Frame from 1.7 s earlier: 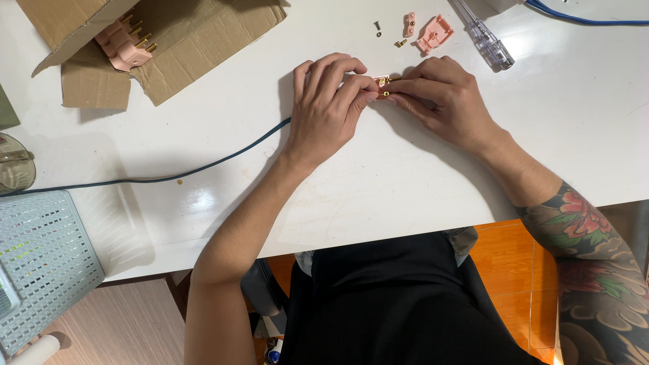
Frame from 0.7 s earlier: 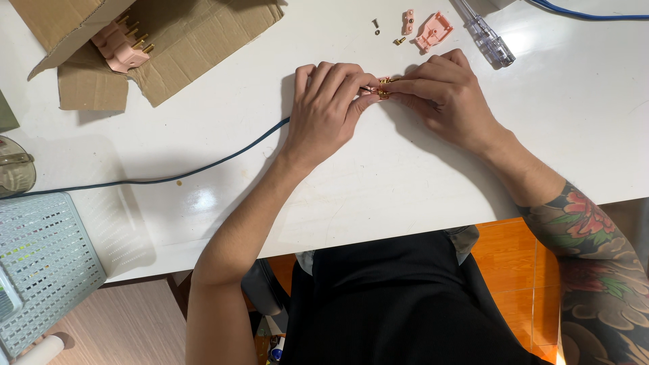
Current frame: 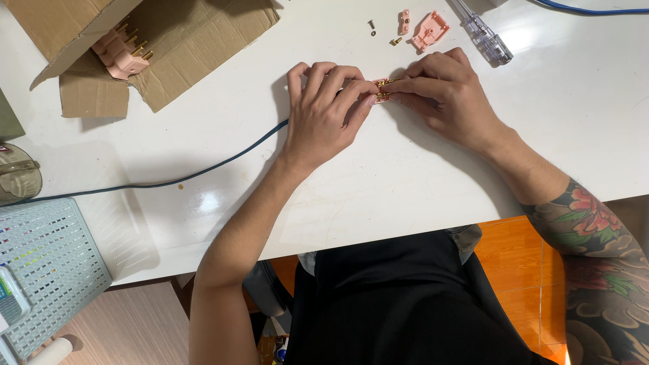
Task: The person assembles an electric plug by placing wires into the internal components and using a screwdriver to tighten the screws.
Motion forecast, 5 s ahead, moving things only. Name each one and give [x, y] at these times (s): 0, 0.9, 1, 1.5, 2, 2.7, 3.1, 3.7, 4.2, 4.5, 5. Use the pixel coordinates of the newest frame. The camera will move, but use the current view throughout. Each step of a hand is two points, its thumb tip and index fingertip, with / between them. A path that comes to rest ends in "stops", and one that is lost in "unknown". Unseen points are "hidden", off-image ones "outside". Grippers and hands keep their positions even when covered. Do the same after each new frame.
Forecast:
left hand: [373, 91]/[369, 91] [385, 102]/[379, 103] [383, 100]/[377, 104] [387, 101]/[377, 103] [384, 100]/[378, 105] [370, 97]/[365, 94] [366, 100]/[364, 95] [370, 103]/[365, 97] stops
right hand: [392, 94]/[385, 87] [404, 104]/[395, 95] [405, 104]/[394, 96] [407, 99]/[399, 97] [406, 110]/[400, 95] [393, 113]/[392, 76] [391, 108]/[390, 81] [390, 115]/[388, 81] [406, 95]/[423, 88] [407, 25]/[400, 30] [399, 27]/[397, 34]

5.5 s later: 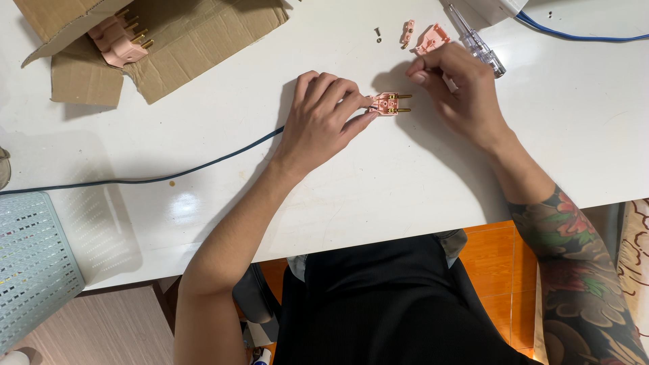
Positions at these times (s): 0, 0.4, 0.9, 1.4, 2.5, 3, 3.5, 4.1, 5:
clear-handled screwdriver: [477, 46] [477, 46] [477, 46] [477, 46] [477, 46] [477, 46] [477, 46] [477, 46] [471, 66]
right hand: [417, 69]/[415, 74] [420, 73]/[410, 63] [409, 79]/[407, 81] [394, 90]/[384, 86] [383, 94]/[393, 87] [395, 90]/[388, 89] [393, 100]/[390, 90] [472, 52]/[495, 42] [472, 76]/[484, 37]

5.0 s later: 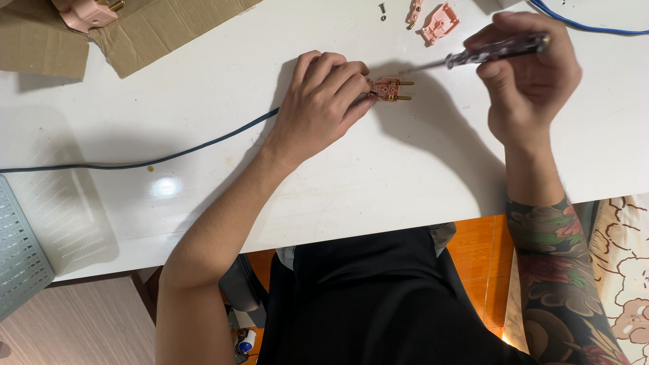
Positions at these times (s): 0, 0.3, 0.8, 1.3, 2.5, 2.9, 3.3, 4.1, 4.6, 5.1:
clear-handled screwdriver: [485, 53] [469, 57] [455, 65] [447, 69] [427, 72] [430, 72] [426, 75] stops
right hand: [486, 64]/[502, 20] [477, 63]/[503, 14] [462, 70]/[481, 26] [451, 77]/[471, 34] [453, 72]/[442, 48] [457, 72]/[444, 48] [454, 74]/[438, 57] [438, 72]/[444, 62] [447, 92]/[439, 52] [457, 81]/[437, 63]

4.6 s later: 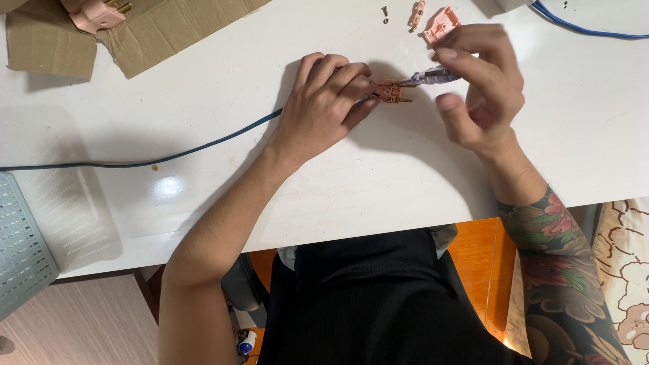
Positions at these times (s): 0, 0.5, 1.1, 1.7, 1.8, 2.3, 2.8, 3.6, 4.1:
right hand: [448, 94]/[440, 55] [458, 83]/[438, 66] [439, 94]/[432, 63] [434, 88]/[431, 67] [422, 93]/[425, 74] [452, 73]/[430, 62] [421, 80]/[432, 69] [427, 79]/[439, 67] [432, 69]/[435, 58]

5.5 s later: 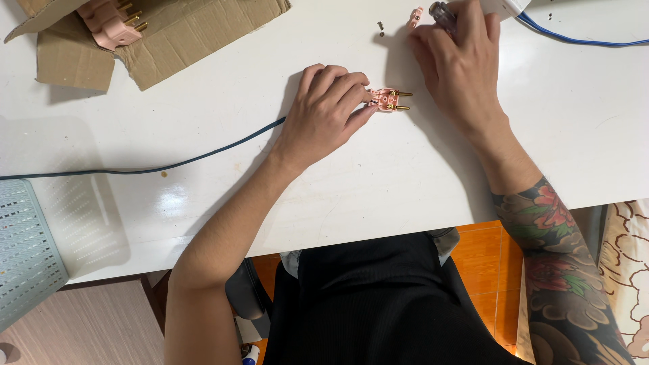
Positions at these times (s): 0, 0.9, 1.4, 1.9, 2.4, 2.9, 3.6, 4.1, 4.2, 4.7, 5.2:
pink plug body with brass pins: [385, 100] [380, 97] [370, 95] [384, 98] [382, 97] [384, 96] stops
clear-handled screwdriver: [443, 16] [398, 108] [374, 109] [425, 68] [418, 69] [424, 78] [422, 83] [447, 64] [459, 53] [466, 71] [448, 76]
left hand: [374, 100]/[364, 98] [354, 99]/[361, 96] [352, 98]/[361, 97] [370, 99]/[364, 93] stops
right hand: [414, 30]/[425, 30] [375, 122]/[368, 118] [354, 116]/[358, 113] [400, 100]/[393, 91] [391, 102]/[388, 93] [395, 97]/[392, 85] [389, 97]/[390, 88] [428, 83]/[407, 82] [456, 71]/[435, 71] [463, 82]/[478, 51] [445, 83]/[453, 55]

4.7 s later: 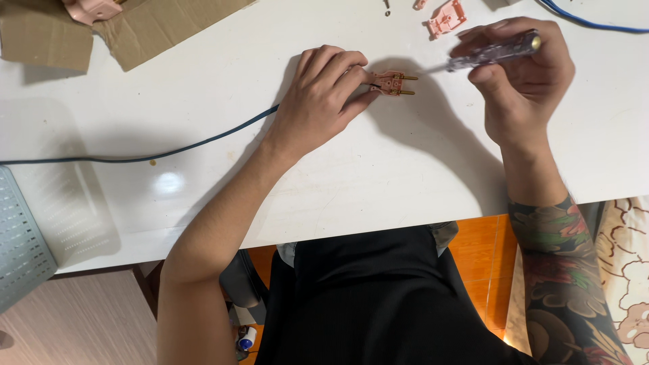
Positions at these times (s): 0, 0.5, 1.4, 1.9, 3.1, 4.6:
clear-handled screwdriver: [481, 57] [460, 62] [440, 76] [428, 82] [420, 88] [414, 91]
right hand: [477, 70]/[495, 34] [457, 70]/[467, 38] [428, 81]/[455, 52] [428, 94]/[436, 60] [431, 94]/[430, 73] [434, 91]/[428, 78]

